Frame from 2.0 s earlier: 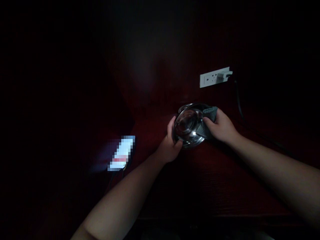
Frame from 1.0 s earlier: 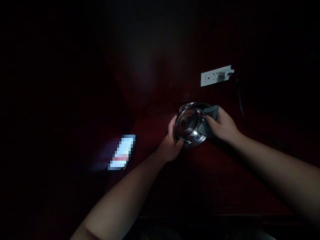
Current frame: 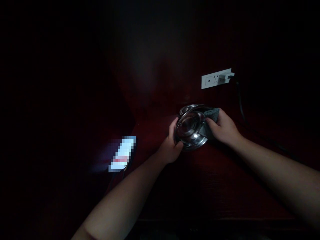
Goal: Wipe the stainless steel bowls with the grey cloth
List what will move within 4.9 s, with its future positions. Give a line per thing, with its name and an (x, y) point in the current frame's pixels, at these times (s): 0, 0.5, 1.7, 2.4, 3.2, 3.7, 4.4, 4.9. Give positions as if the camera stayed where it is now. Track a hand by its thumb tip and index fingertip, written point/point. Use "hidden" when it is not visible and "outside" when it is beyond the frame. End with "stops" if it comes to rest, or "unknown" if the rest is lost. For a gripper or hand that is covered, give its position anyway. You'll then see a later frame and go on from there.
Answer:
stainless steel bowl: (193, 129) (192, 129) (190, 125) (191, 123) (192, 127) stops
left hand: (185, 142)/(177, 118) (184, 143)/(179, 117) (184, 138)/(175, 116) (185, 139)/(173, 118) (192, 147)/(175, 117) (185, 142)/(175, 116) stops

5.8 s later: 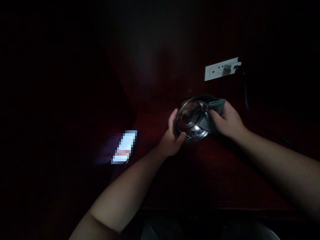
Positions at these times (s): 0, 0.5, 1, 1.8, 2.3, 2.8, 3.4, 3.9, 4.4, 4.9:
stainless steel bowl: (194, 120) (194, 122) (195, 121) (194, 122) (194, 124) (194, 125) stops
left hand: (189, 134)/(175, 110) (188, 136)/(179, 109) (193, 141)/(173, 109) (187, 135)/(176, 111) (193, 139)/(177, 109) (193, 138)/(181, 108) stops
right hand: (210, 112)/(210, 106) (212, 112)/(216, 110) (211, 110)/(210, 108) (210, 111)/(210, 108) (207, 112)/(206, 108) stops

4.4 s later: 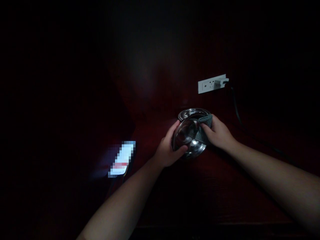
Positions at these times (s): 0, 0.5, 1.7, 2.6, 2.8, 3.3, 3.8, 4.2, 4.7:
stainless steel bowl: (190, 137) (190, 137) (192, 131) (189, 129) (189, 129) (189, 130) stops

